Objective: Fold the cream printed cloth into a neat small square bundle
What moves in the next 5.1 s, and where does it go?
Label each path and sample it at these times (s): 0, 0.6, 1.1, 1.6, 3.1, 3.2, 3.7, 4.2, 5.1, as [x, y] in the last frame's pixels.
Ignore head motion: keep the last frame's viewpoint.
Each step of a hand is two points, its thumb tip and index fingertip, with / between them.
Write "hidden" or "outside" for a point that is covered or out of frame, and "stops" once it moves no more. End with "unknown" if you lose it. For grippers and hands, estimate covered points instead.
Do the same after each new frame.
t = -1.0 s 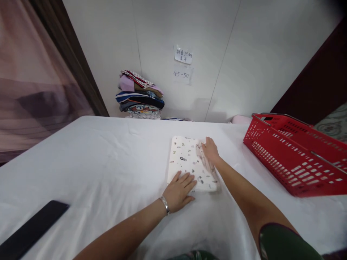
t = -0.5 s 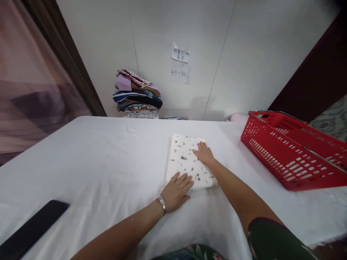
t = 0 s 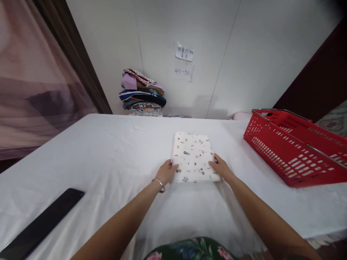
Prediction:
cream printed cloth: [194, 157] [168, 159] [166, 157] [167, 160] [178, 169] [179, 169] [179, 168] [180, 169] [182, 173]
left hand: [177, 166]/[172, 160] [147, 150]/[146, 144] [161, 177]/[160, 169] unknown
right hand: [210, 162]/[214, 154] [190, 184]/[189, 171] [192, 146]/[193, 145] [189, 152]/[192, 151] [208, 197]/[209, 193] [206, 196]/[209, 192] [211, 191]/[210, 191] [212, 192]/[212, 188] [211, 195]/[205, 187]

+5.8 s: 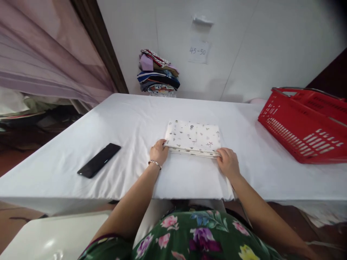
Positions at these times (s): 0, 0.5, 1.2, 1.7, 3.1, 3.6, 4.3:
left hand: [165, 146]/[166, 142] [165, 143]/[166, 141] [166, 147]/[171, 142] [172, 148]/[176, 143] [182, 148]/[184, 149] [182, 147]/[184, 147] [182, 147]/[181, 148]
right hand: [220, 156]/[217, 152] [219, 155]/[216, 152] [219, 159]/[216, 152] [214, 157]/[210, 150] [207, 149]/[203, 147] [205, 152]/[202, 150] [206, 154]/[202, 154]

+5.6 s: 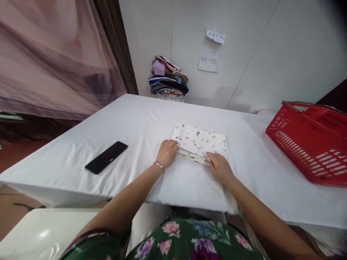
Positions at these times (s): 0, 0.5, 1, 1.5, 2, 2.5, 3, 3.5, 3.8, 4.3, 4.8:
left hand: [174, 150]/[179, 150] [190, 156]/[192, 151] [195, 156]/[195, 156] [197, 154]/[197, 155] [193, 155]/[196, 157] [183, 150]/[187, 151] [182, 153]/[183, 155] [180, 153]/[182, 156] [181, 152]/[184, 153] [181, 153]/[184, 155] [186, 156]/[186, 155]
right hand: [210, 161]/[206, 154] [210, 159]/[206, 157] [211, 158]/[210, 158] [210, 158]/[208, 159] [208, 160]/[205, 156] [209, 160]/[206, 157] [210, 161]/[205, 159] [209, 163]/[205, 160] [214, 164]/[210, 158] [214, 164]/[210, 161] [215, 162]/[211, 161]

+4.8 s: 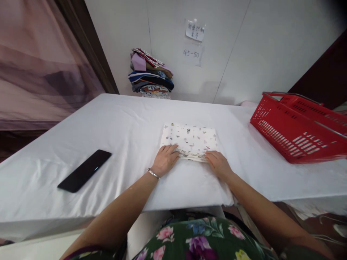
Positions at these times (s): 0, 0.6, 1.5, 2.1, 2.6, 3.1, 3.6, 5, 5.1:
left hand: [178, 156]/[179, 156] [178, 154]/[179, 155] [180, 155]/[181, 152] [173, 152]/[178, 151] [167, 152]/[173, 150] [166, 152]/[171, 149] [165, 153]/[169, 151] [167, 148]/[166, 152] [167, 148]/[166, 152]
right hand: [208, 158]/[204, 157] [207, 160]/[203, 156] [204, 157]/[198, 152] [207, 158]/[202, 152] [214, 160]/[209, 157] [224, 159]/[220, 156] [220, 154]/[223, 161] [213, 155]/[219, 157] [213, 155]/[219, 157]

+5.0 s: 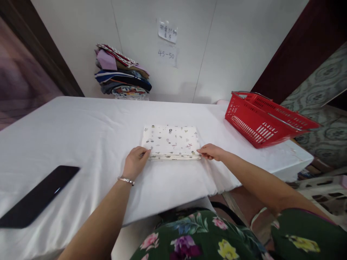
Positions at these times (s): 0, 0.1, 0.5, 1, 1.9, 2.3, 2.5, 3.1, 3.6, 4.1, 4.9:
left hand: [149, 151]/[148, 156] [149, 151]/[148, 156] [149, 151]/[148, 156] [149, 151]/[148, 156] [147, 151]/[146, 149] [147, 151]/[145, 146] [148, 152]/[146, 146] [146, 152]/[144, 147] [144, 151]/[143, 152] [146, 157]/[144, 148] [157, 150]/[155, 140]

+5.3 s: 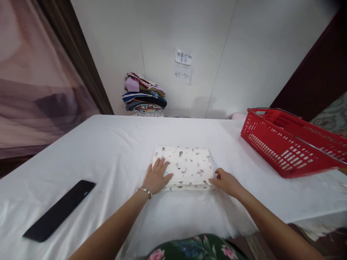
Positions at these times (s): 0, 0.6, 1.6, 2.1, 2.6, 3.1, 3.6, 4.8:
left hand: [170, 173]/[168, 162] [170, 173]/[168, 163] [174, 156]/[169, 148] [176, 156]/[170, 148] [160, 179]/[159, 170] [165, 187]/[168, 182] [172, 184]/[173, 181] [176, 186]/[177, 184]
right hand: [209, 177]/[213, 173] [190, 158]/[197, 149] [177, 159]/[181, 149] [182, 173]/[184, 161] [196, 190]/[193, 177] [196, 186]/[192, 182] [197, 184]/[193, 180] [195, 189]/[191, 182]

